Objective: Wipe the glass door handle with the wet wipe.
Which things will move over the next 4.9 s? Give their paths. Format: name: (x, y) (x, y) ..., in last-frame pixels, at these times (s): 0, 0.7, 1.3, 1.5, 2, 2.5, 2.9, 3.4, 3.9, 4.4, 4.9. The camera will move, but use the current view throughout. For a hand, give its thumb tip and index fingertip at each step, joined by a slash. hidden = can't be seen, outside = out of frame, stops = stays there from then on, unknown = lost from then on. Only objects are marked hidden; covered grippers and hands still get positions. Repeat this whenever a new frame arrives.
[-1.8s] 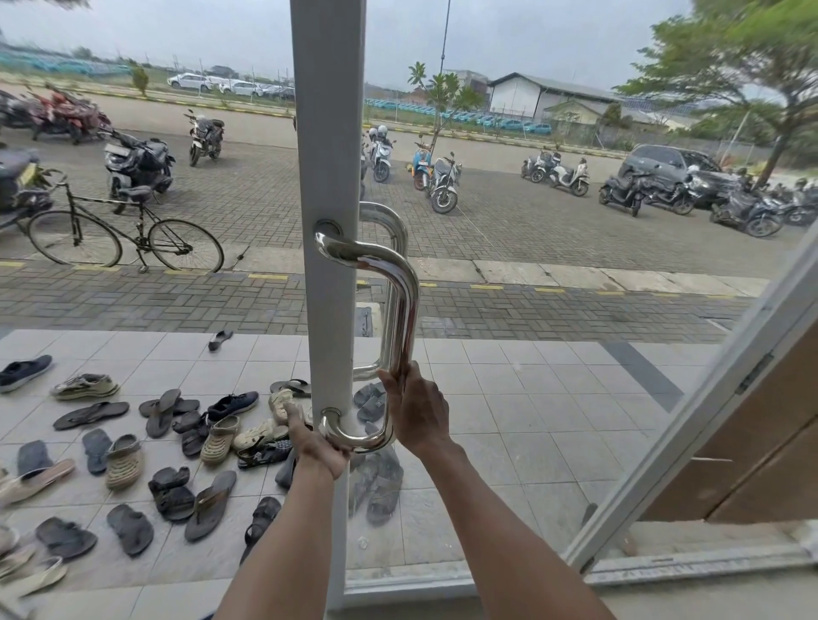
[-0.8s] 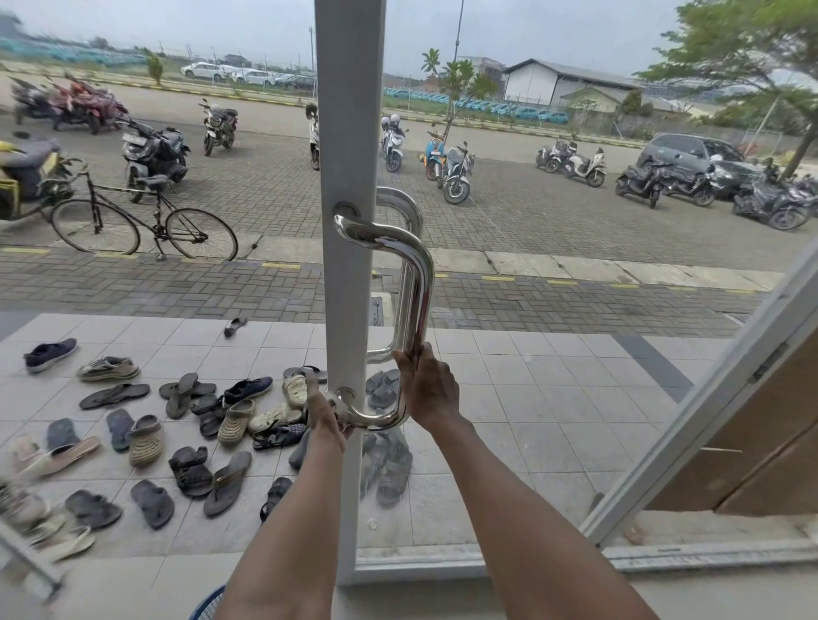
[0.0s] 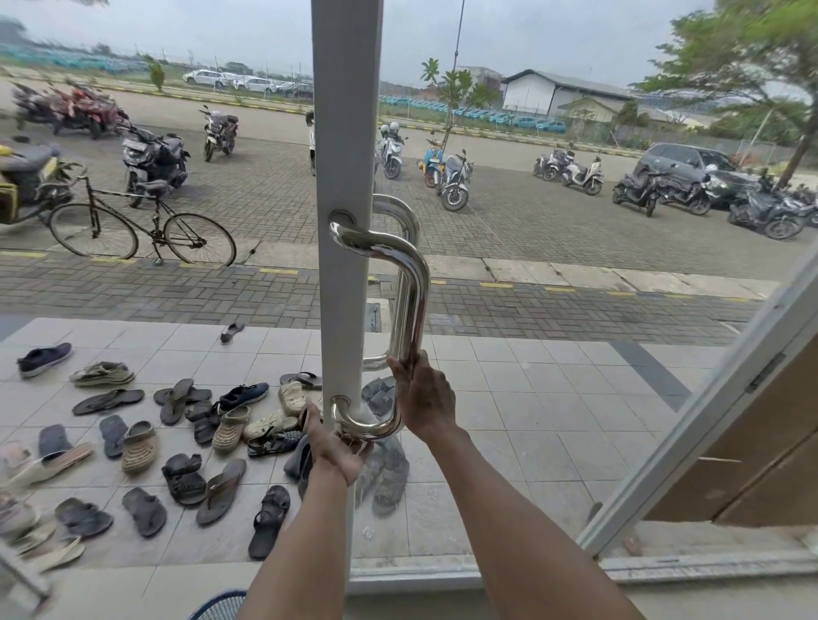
white wet wipe: hidden hidden hidden hidden hidden hidden (401, 447) (399, 419) (392, 424) (397, 432) hidden
left hand: (309, 398)/(355, 412) (359, 448)/(357, 406) (337, 461)/(348, 397) (363, 471)/(377, 415) (386, 469)/(371, 414) (380, 451)/(366, 438) (413, 462)/(421, 421) (387, 463)/(407, 442) (383, 458)/(388, 440) (353, 457)/(358, 413) (355, 445)/(358, 419)
right hand: (392, 357)/(403, 366) (394, 357)/(405, 368) (393, 357)/(405, 367) (392, 357)/(404, 367) (393, 357)/(405, 367) (393, 358)/(405, 366) (391, 358)/(406, 367) (417, 441)/(414, 445) (400, 417)/(402, 418) (396, 431)/(397, 429) (387, 405)/(411, 393)

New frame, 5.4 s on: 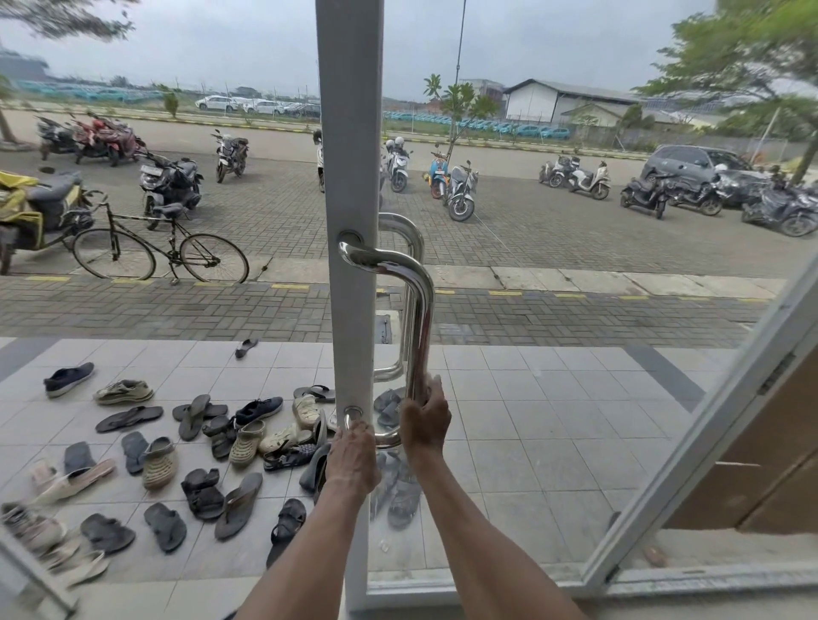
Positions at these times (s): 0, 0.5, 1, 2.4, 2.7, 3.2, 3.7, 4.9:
left hand: (362, 457)/(371, 430) (371, 465)/(369, 424) (374, 463)/(368, 419) (371, 470)/(369, 419) (368, 466)/(369, 414) (369, 466)/(370, 414) (374, 467)/(369, 415) (377, 472)/(368, 415)
right hand: (405, 405)/(411, 376) (397, 376)/(409, 351) (390, 325)/(427, 284) (406, 407)/(403, 359) (403, 428)/(406, 373) (411, 469)/(400, 419) (393, 358)/(421, 310) (369, 301)/(405, 251)

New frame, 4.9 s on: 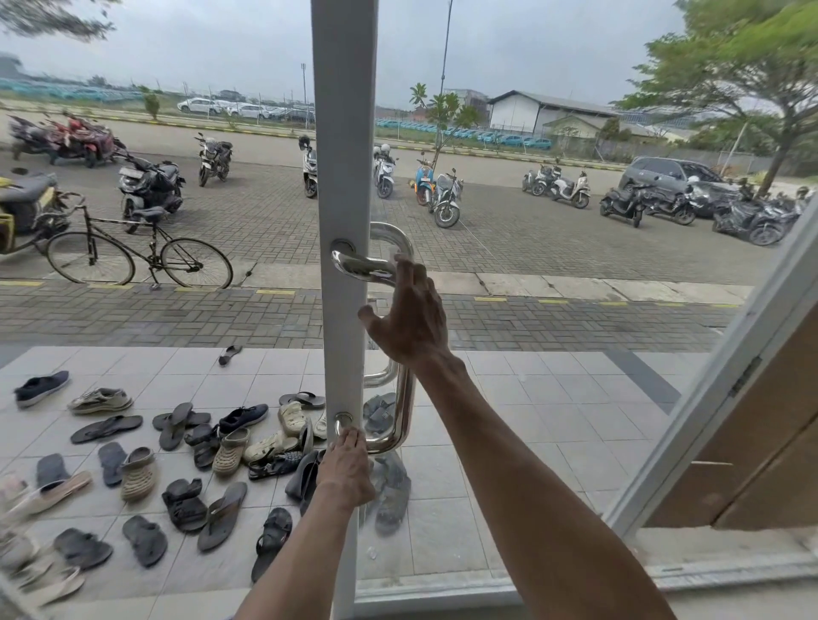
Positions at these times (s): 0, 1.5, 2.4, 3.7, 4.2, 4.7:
left hand: (367, 477)/(359, 421) (362, 476)/(359, 421) (360, 472)/(358, 421) (347, 349)/(349, 286) (345, 341)/(348, 305) (347, 347)/(350, 307)
right hand: (362, 309)/(396, 261) (342, 249)/(332, 255) (336, 243)/(330, 254) (357, 271)/(359, 273) (360, 274)/(353, 268) (354, 284)/(353, 285)

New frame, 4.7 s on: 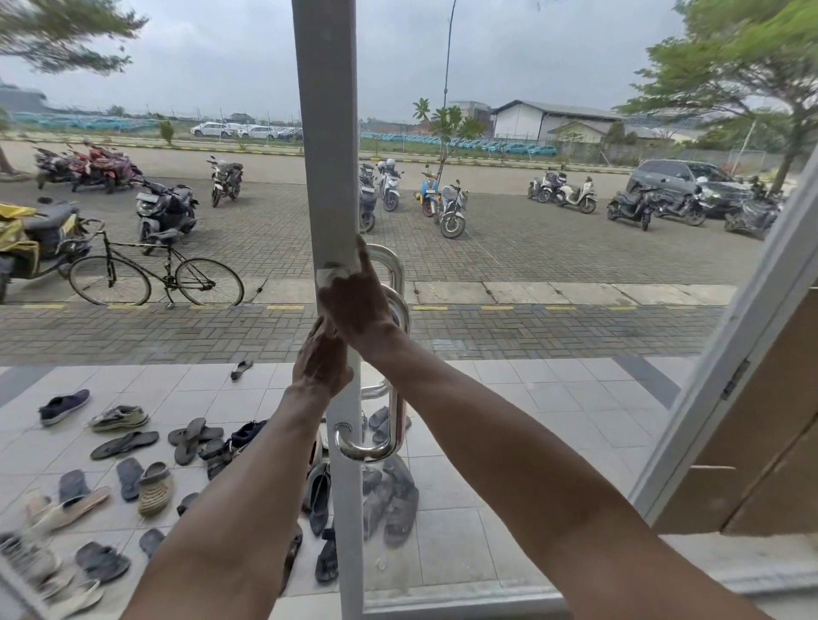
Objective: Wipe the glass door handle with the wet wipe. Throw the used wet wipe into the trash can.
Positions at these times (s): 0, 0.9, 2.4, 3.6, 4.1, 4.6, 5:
white wet wipe: (327, 277) (393, 304) (398, 387) hidden hidden hidden (239, 494)
left hand: (340, 361)/(342, 324) (337, 361)/(337, 304) (336, 361)/(338, 307) unknown
right hand: (343, 304)/(342, 305) (386, 311)/(404, 306) (385, 383)/(399, 391) unknown

